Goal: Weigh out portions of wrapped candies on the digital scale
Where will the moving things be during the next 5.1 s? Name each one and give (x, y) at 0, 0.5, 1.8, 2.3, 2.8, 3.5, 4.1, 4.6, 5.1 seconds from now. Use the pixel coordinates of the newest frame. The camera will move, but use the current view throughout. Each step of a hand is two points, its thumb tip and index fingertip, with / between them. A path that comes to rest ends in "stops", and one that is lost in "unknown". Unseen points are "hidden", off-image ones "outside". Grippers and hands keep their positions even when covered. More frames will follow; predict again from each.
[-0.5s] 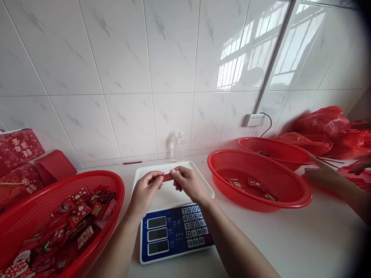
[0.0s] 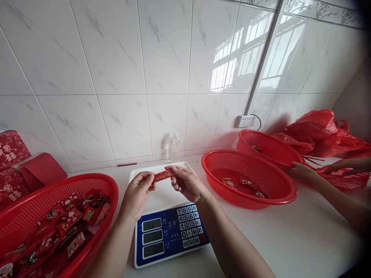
slim red wrapped candy: (163, 175) (176, 161) hidden hidden hidden hidden hidden hidden hidden
bunch of pink and red wrapped candies: hidden hidden hidden (78, 215) (63, 166) (144, 178) (135, 178) (139, 181) (135, 180)
red and white candy packet: hidden hidden hidden hidden (90, 169) (159, 187) (151, 181) (158, 177) (170, 169)
left hand: (154, 175)/(153, 176) (154, 176)/(151, 172) (96, 240)/(106, 205) (85, 220)/(84, 216) (88, 163)/(89, 163) (156, 180)/(160, 176) (146, 174)/(145, 172) (150, 176)/(150, 174) (145, 176)/(141, 175)
right hand: (173, 167)/(167, 169) (189, 157)/(185, 157) (163, 191)/(158, 181) (165, 190)/(159, 180) (164, 188)/(158, 177) (169, 179)/(168, 171) (174, 176)/(172, 170) (166, 179)/(161, 171) (177, 175)/(172, 164)

